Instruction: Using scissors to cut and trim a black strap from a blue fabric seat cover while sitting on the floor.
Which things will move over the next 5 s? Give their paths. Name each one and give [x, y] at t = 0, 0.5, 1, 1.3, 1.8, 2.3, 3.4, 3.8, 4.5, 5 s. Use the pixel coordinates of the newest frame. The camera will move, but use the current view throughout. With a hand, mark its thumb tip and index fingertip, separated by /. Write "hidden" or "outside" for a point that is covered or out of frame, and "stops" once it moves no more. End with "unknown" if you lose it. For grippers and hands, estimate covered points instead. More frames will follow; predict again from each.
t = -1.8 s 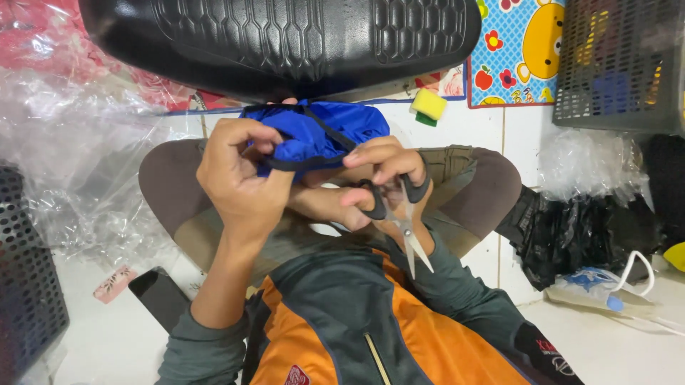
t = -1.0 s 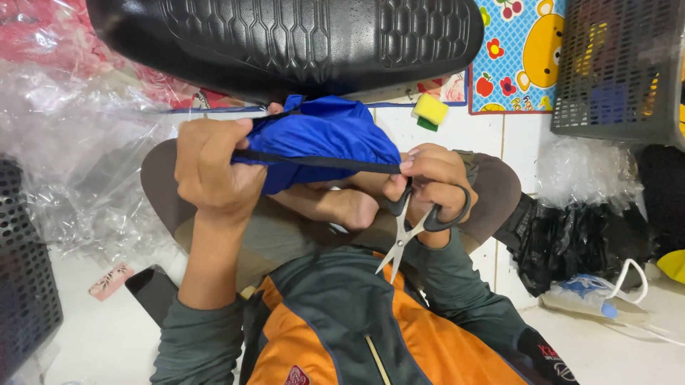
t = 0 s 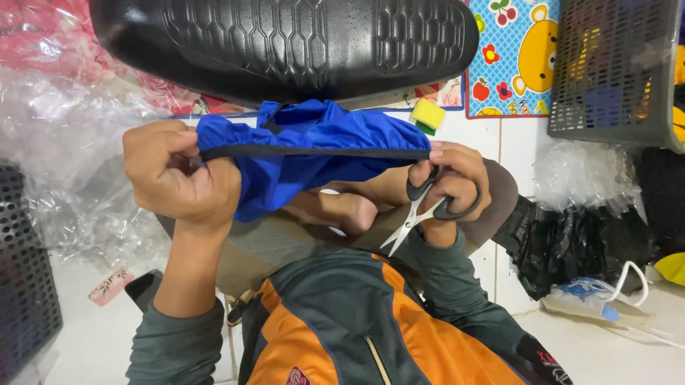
blue fabric seat cover with black trim: [305, 152] [297, 155] [329, 139] [347, 157] [326, 156] [354, 152] [298, 138] [295, 157] [295, 140] [304, 156]
black-handled scissors: [417, 214] [397, 209] [367, 221] [412, 229] [429, 224] [490, 196] [428, 197] [393, 191] [364, 188] [368, 190]
left hand: [185, 135]/[184, 139] [205, 111]/[172, 114] [299, 142]/[309, 135] [321, 189]/[324, 136] [256, 123]/[240, 118] [266, 148]/[273, 132] [237, 140]/[242, 114] [259, 147]/[278, 129] [268, 145]/[286, 130] [264, 157]/[278, 139]
right hand: [424, 163]/[432, 191] [391, 164]/[407, 188] [346, 185]/[349, 170] [403, 170]/[423, 187] [432, 168]/[447, 188] [503, 140]/[507, 166] [397, 156]/[409, 150] [334, 174]/[342, 128] [316, 173]/[329, 139] [326, 165]/[346, 155]

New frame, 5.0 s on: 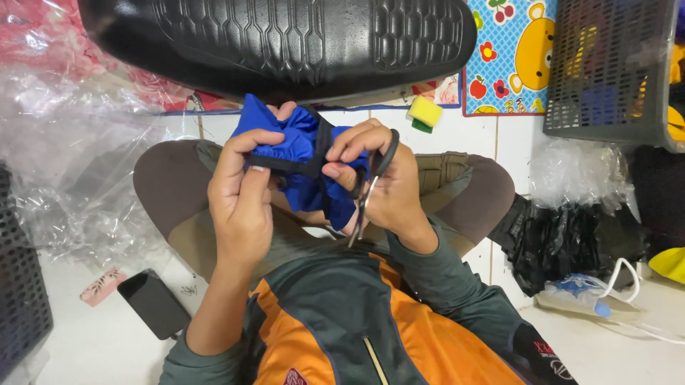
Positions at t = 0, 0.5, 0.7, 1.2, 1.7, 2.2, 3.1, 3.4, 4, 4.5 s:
blue fabric seat cover with black trim: [302, 155] [297, 147] [302, 147] [287, 159] [303, 217] [306, 230] [316, 171] [315, 170] [316, 173] [307, 159]
black-handled scissors: [367, 190] [343, 199] [329, 226] [320, 272] [385, 232] [383, 221] [387, 158] [384, 148] [404, 156] [388, 163]
left hand: [260, 156]/[275, 137] [291, 154]/[269, 138] [284, 155]/[262, 148] [281, 173]/[260, 167] [308, 209]/[267, 177] [315, 228]/[288, 184] [338, 202]/[326, 170] [336, 191]/[333, 175] [333, 186]/[316, 178] [322, 180]/[313, 168]
right hand: [325, 165]/[345, 155] [318, 167]/[335, 172] [314, 184]/[324, 200] [303, 228]/[310, 239] [328, 215]/[352, 206] [334, 211]/[360, 201] [338, 167]/[359, 156] [336, 165]/[355, 153] [362, 179]/[355, 150] [366, 185]/[402, 167]

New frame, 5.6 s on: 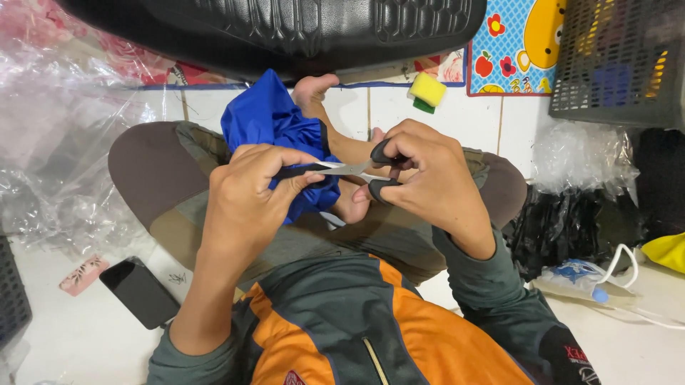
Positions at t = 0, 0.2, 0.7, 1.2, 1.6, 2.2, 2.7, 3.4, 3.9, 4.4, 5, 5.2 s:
blue fabric seat cover with black trim: [280, 139] [275, 139] [278, 144] [271, 150] [278, 152] [304, 164] [295, 159] [311, 158] [326, 190] [318, 160] [313, 150] [303, 155]
black-handled scissors: [364, 170] [364, 170] [360, 171] [357, 173] [367, 165] [369, 183] [376, 135] [385, 137] [385, 137] [361, 154] [340, 211] [381, 180]
left hand: [319, 174]/[312, 166] [318, 174]/[310, 165] [315, 176]/[306, 166] [309, 178]/[301, 167] [309, 172]/[304, 162] [312, 164]/[298, 163] [303, 155]/[284, 181] [311, 179]/[320, 176] [312, 168]/[316, 157] [315, 159]/[322, 151] [314, 166]/[312, 144] [307, 161]/[309, 146]
right hand: [394, 179]/[398, 170] [391, 177]/[395, 170] [387, 174]/[387, 169] [369, 171]/[388, 172] [391, 171]/[389, 166] [321, 195]/[357, 159] [347, 149]/[376, 123] [348, 147]/[364, 121] [342, 147]/[361, 117] [340, 169]/[353, 129] [326, 194]/[341, 183] [346, 193]/[376, 161]

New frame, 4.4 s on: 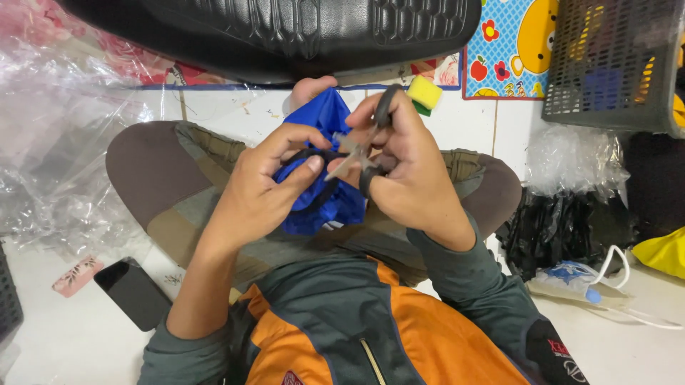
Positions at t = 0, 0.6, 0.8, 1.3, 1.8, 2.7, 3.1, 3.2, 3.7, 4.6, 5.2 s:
blue fabric seat cover with black trim: [319, 158] [314, 149] [305, 153] [300, 139] [304, 141] [302, 142] [294, 141] [293, 141] [301, 143] [312, 155] [337, 176]
black-handled scissors: [362, 152] [340, 209] [381, 179] [377, 166] [367, 178] [363, 177] [360, 174] [360, 172] [417, 163] [433, 157] [470, 104]
left hand: [316, 157]/[323, 149] [315, 164]/[313, 143] [309, 160]/[310, 145] [299, 160]/[301, 146] [302, 166]/[307, 155] [302, 167]/[306, 159] [295, 167]/[297, 155] [295, 166]/[297, 155] [313, 160]/[310, 140] [336, 186]/[327, 131] [262, 165]/[281, 126]
right hand: [341, 167]/[354, 127] [327, 192]/[342, 181] [347, 191]/[376, 159] [395, 182]/[409, 155] [394, 192]/[400, 178] [389, 187]/[397, 181] [392, 183]/[392, 177] [389, 182]/[391, 176] [370, 180]/[402, 146] [373, 161]/[425, 132] [417, 111]/[447, 87]

